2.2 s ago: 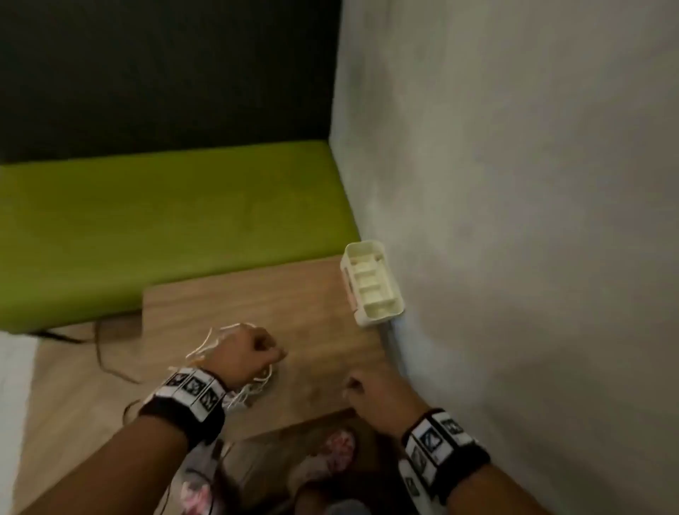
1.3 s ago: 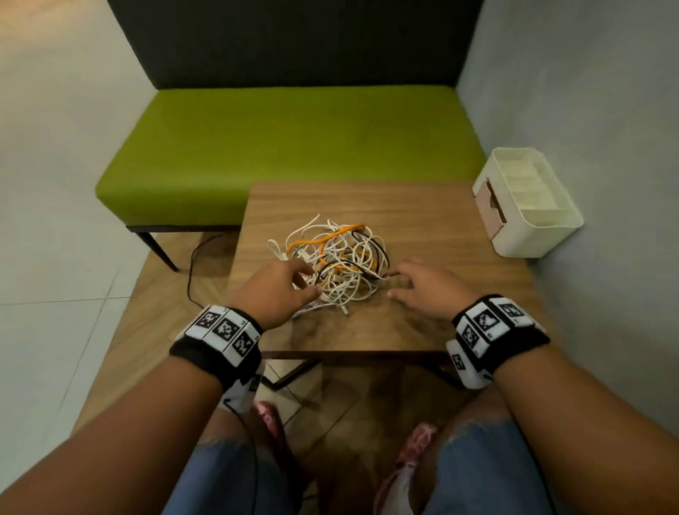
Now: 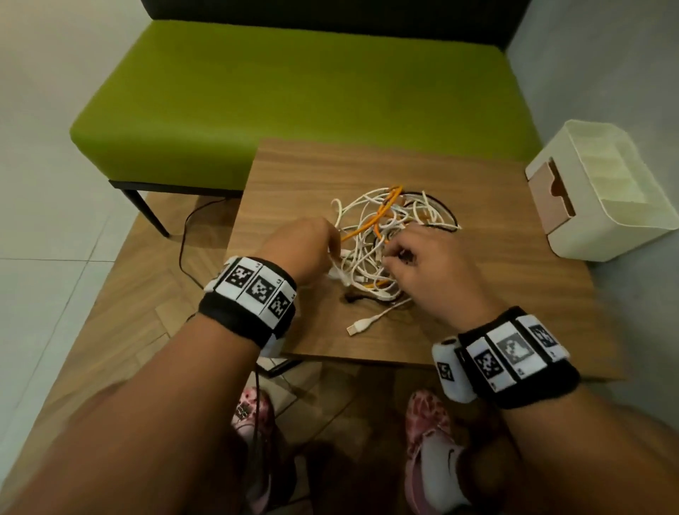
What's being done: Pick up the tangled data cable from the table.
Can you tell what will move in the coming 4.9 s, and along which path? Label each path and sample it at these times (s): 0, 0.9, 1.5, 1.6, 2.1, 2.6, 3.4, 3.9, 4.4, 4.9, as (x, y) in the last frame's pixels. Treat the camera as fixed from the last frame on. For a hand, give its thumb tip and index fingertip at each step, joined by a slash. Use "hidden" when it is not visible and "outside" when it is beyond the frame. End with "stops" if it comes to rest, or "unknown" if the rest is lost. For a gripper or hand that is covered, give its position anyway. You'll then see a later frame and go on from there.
tangled bundle of white, orange and black data cables: (387, 236) (398, 237) (397, 232) (385, 232) (389, 232) (416, 259) (425, 261) (441, 252) (441, 267) (440, 260)
left hand: (325, 261)/(340, 256) (366, 262)/(357, 235) (417, 232)/(426, 213) (445, 242)/(456, 215) (473, 221)/(487, 216) (458, 160)/(486, 193) (446, 218)/(438, 247) (396, 181)/(398, 214) (443, 228)/(436, 246) (384, 217)/(370, 244)
right hand: (384, 257)/(384, 257) (373, 330)/(358, 316) (415, 243)/(428, 238) (441, 229)/(453, 225) (477, 241)/(515, 204) (434, 250)/(437, 269) (442, 228)/(443, 233) (471, 216)/(469, 228) (451, 223)/(456, 234) (478, 207)/(465, 213)

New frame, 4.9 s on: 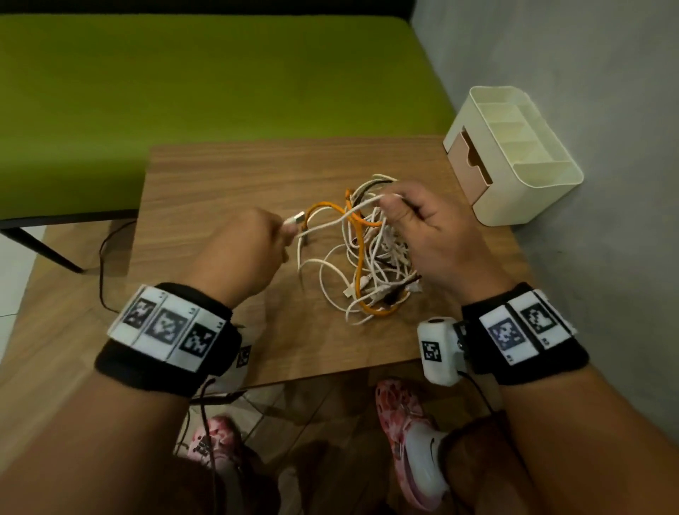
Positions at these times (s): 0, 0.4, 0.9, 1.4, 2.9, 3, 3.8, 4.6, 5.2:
tangled bundle of white, orange and black data cables: (369, 253) (371, 259) (368, 247) (366, 256) (376, 254) (381, 258) (381, 247) (369, 254) (359, 266)
left hand: (295, 220)/(286, 252) (355, 220)/(350, 245) (286, 199)/(287, 234) (335, 212)/(333, 236) (299, 193)/(296, 212) (335, 214)/(334, 233) (309, 205)/(298, 229) (276, 193)/(275, 202) (333, 221)/(326, 245)
right hand: (387, 195)/(376, 202) (358, 222)/(358, 232) (380, 193)/(369, 203) (347, 213)/(353, 229) (354, 222)/(348, 216) (349, 224)/(343, 221) (344, 237)/(335, 232) (355, 229)/(349, 230) (343, 232)/(341, 232)

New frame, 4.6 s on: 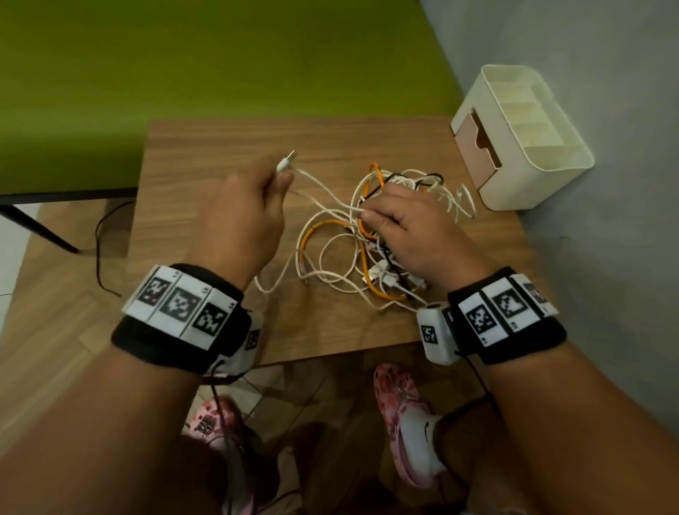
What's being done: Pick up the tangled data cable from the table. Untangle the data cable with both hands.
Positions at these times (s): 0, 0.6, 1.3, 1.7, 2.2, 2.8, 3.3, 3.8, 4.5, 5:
tangled bundle of white, orange and black data cables: (377, 236) (367, 247) (367, 251) (361, 252) (362, 253) (366, 256) (375, 245) (376, 240) (352, 266) (383, 235)
left hand: (283, 170)/(282, 180) (342, 200)/(334, 225) (292, 166)/(289, 189) (319, 156)/(327, 180) (312, 169)/(320, 195) (287, 206)/(312, 230) (250, 187)/(269, 204) (211, 190)/(232, 208) (250, 181)/(266, 197) (266, 182)/(281, 197)
right hand: (363, 209)/(356, 211) (351, 212)/(349, 213) (383, 188)/(379, 182) (362, 216)/(362, 203) (362, 192)/(352, 161) (348, 284)/(348, 289) (304, 278)/(301, 270) (313, 268)/(301, 268) (317, 248)/(315, 234) (305, 322)/(303, 312)

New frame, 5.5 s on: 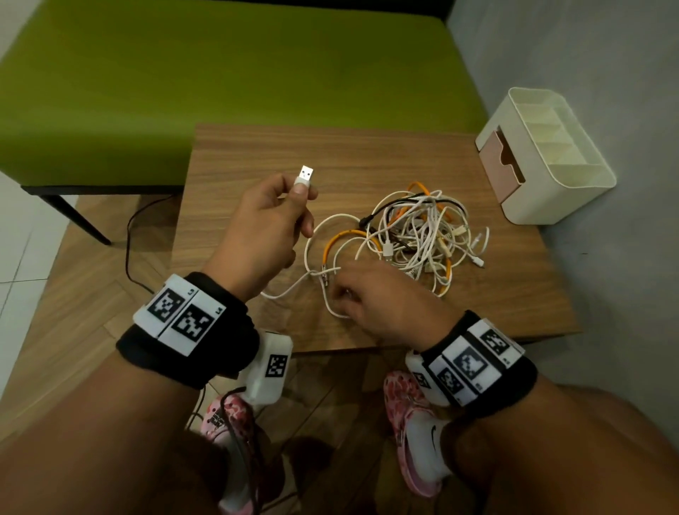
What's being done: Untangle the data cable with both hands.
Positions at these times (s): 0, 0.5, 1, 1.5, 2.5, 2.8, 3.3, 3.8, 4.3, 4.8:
tangled bundle of white, orange and black data cables: (412, 236) (414, 234) (398, 250) (399, 255) (404, 256) (405, 254) (411, 253) stops
left hand: (301, 182)/(314, 197) (289, 182)/(300, 198) (285, 171)/(297, 189) (300, 186)/(310, 202) (344, 218)/(359, 234) (351, 210)/(365, 232) (355, 224)/(364, 229) (363, 200)/(381, 213) (393, 206)/(407, 194) (358, 160)/(375, 186)
right hand: (337, 298)/(333, 296) (321, 262)/(320, 259) (375, 219)/(377, 223) (383, 236)/(375, 246) (401, 247)/(382, 239) (399, 253)/(379, 230) (390, 237)/(390, 227) (414, 194)/(412, 194) (396, 207)/(394, 213) (387, 221)/(382, 219)

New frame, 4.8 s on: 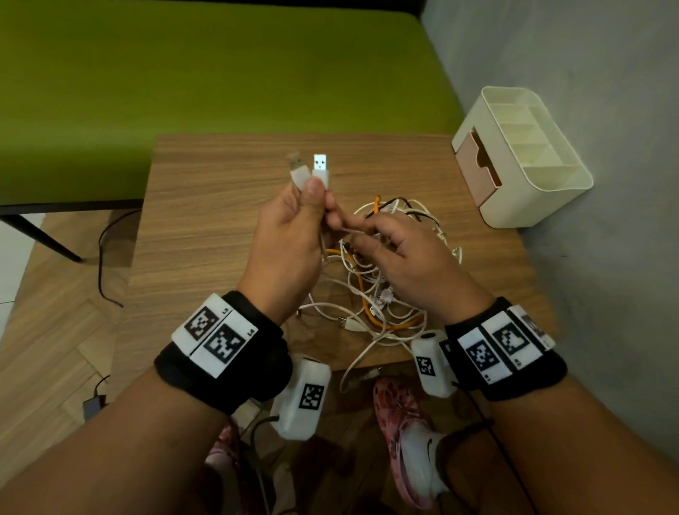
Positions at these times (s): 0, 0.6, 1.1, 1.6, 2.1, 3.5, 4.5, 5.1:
tangled bundle of white, orange and black data cables: (380, 274) (377, 281) (382, 274) (379, 278) (389, 276) (384, 275) (391, 267) (393, 290)
left hand: (315, 178)/(334, 206) (362, 239)/(358, 251) (314, 206)/(320, 230) (318, 174)/(321, 210) (337, 179)/(335, 212) (333, 191)/(333, 222) (294, 171)/(295, 196) (296, 166)/(316, 203)
right hand: (354, 238)/(350, 235) (357, 232)/(359, 226) (405, 204)/(396, 205) (372, 239)/(359, 240) (394, 215)/(408, 242) (393, 205)/(389, 213) (403, 220)/(398, 219) (384, 253)/(390, 275)

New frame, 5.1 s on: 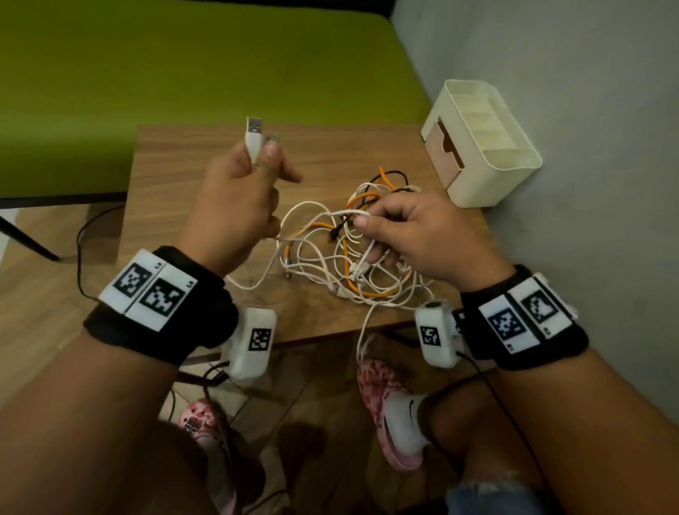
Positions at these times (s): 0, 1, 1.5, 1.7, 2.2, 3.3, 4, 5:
tangled bundle of white, orange and black data cables: (366, 250) (387, 239) (385, 226) (383, 236) (380, 237) (382, 224) stops
left hand: (276, 139)/(295, 172) (299, 194)/(316, 198) (311, 219)/(329, 224) (336, 228)/(350, 238) (325, 226)/(344, 246) (307, 211)/(311, 243) (310, 218)/(311, 245) (308, 221)/(309, 243)
right hand: (357, 218)/(363, 238) (310, 320)/(292, 292) (338, 270)/(331, 258) (345, 228)/(343, 201) (339, 239)/(339, 218) (341, 262)/(344, 262) (369, 293)/(365, 286) (359, 294)/(358, 279)

